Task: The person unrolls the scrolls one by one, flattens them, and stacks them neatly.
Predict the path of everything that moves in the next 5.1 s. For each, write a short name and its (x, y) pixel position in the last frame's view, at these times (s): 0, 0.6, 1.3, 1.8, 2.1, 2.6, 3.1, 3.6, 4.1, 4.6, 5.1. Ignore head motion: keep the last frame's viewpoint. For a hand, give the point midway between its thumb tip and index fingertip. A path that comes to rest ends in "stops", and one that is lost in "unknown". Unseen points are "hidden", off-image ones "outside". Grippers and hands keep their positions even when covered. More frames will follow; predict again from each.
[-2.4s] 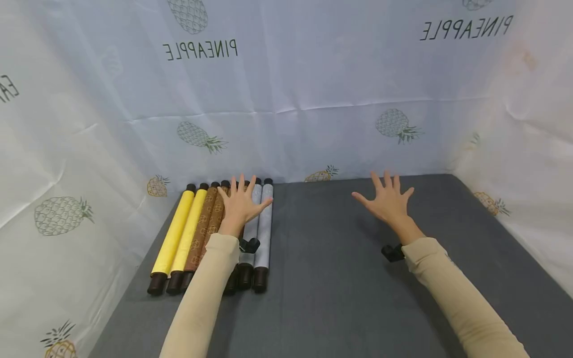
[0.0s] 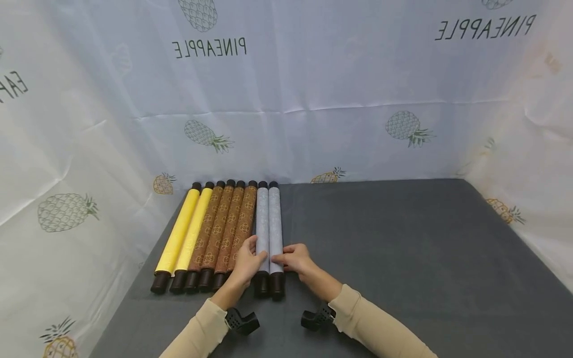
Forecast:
gray scroll with black ends: (269, 234) (285, 234) (318, 234) (338, 233) stops
left hand: (260, 246) (277, 251) (311, 251) (333, 250) (337, 249) (333, 247) (326, 246) (330, 246) (334, 248) (325, 247) (322, 245)
right hand: (275, 258) (295, 261) (329, 263) (353, 260) (358, 260) (358, 253) (363, 248) (362, 247) (361, 250) (368, 250) (369, 248)

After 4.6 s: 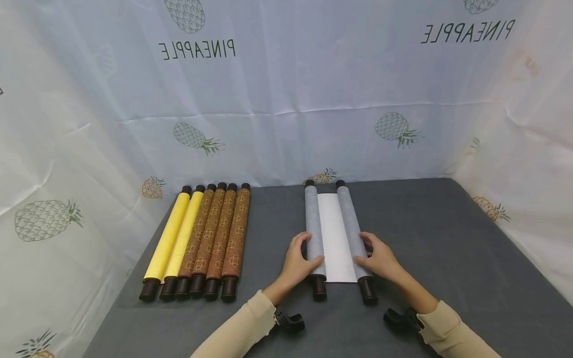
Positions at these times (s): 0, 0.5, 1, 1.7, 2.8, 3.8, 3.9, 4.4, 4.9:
left hand: (317, 249) (314, 247) (313, 246) (307, 249) (301, 248) (299, 248) (298, 248) (292, 248) (287, 247)
right hand: (360, 250) (362, 248) (359, 249) (368, 250) (374, 249) (376, 248) (377, 249) (383, 250) (388, 249)

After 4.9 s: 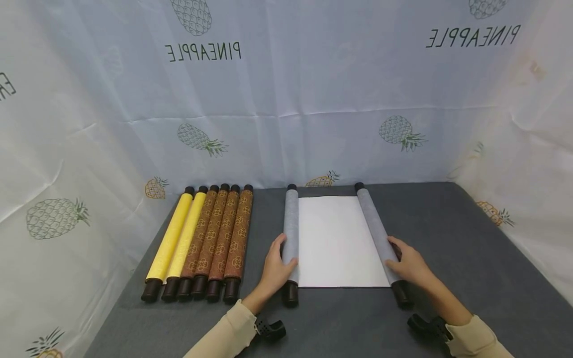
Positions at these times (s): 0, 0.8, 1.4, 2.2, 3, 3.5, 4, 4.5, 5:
left hand: (289, 249) (289, 250) (291, 250) (285, 250) (281, 250) stops
right hand: (391, 253) (393, 253) (393, 255) (401, 255) (405, 253) (408, 252) (407, 252) (408, 253) (414, 253)

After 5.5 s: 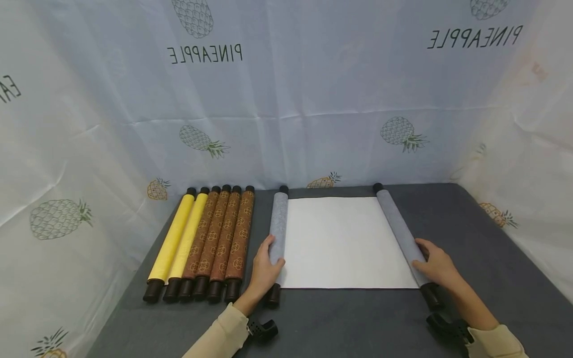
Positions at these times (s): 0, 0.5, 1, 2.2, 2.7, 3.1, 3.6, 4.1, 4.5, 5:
left hand: (277, 250) (278, 253) (270, 252) (264, 250) (263, 250) (264, 253) stops
right hand: (421, 253) (423, 252) (423, 254) (440, 253) (442, 253) (440, 256) (442, 259) (451, 256) (451, 257) (458, 253)

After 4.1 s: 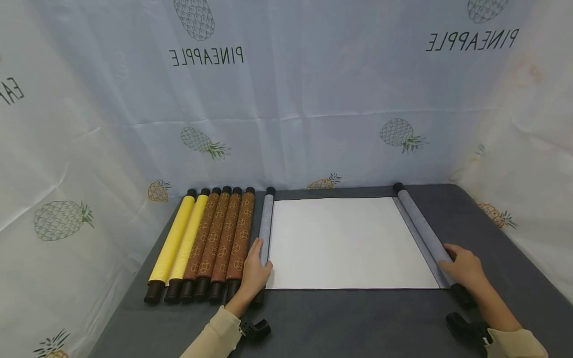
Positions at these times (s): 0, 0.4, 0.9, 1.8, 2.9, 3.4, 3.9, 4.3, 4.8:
gray scroll with black ends: (343, 241) (344, 241) (347, 240) (362, 240) (362, 240) (361, 240) (362, 240) stops
left hand: (264, 253) (264, 254) (268, 254) (283, 252) (277, 251) (273, 250) stops
right hand: (451, 256) (451, 257) (458, 253) (483, 255) (483, 257) (481, 256) (483, 255) (486, 258) (489, 259)

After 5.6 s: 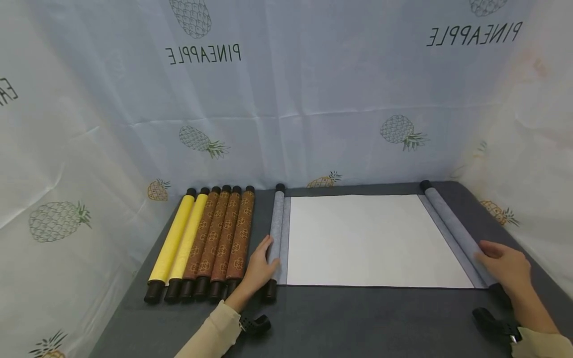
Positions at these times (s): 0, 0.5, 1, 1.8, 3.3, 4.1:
brown patterned scroll with black ends: (234, 237) (234, 237) (234, 237) (234, 237) (239, 236) (256, 228)
left hand: (273, 251) (265, 248) (240, 243) (220, 251) (225, 247) (259, 242)
right hand: (487, 250) (424, 239) (343, 251) (256, 277) unknown

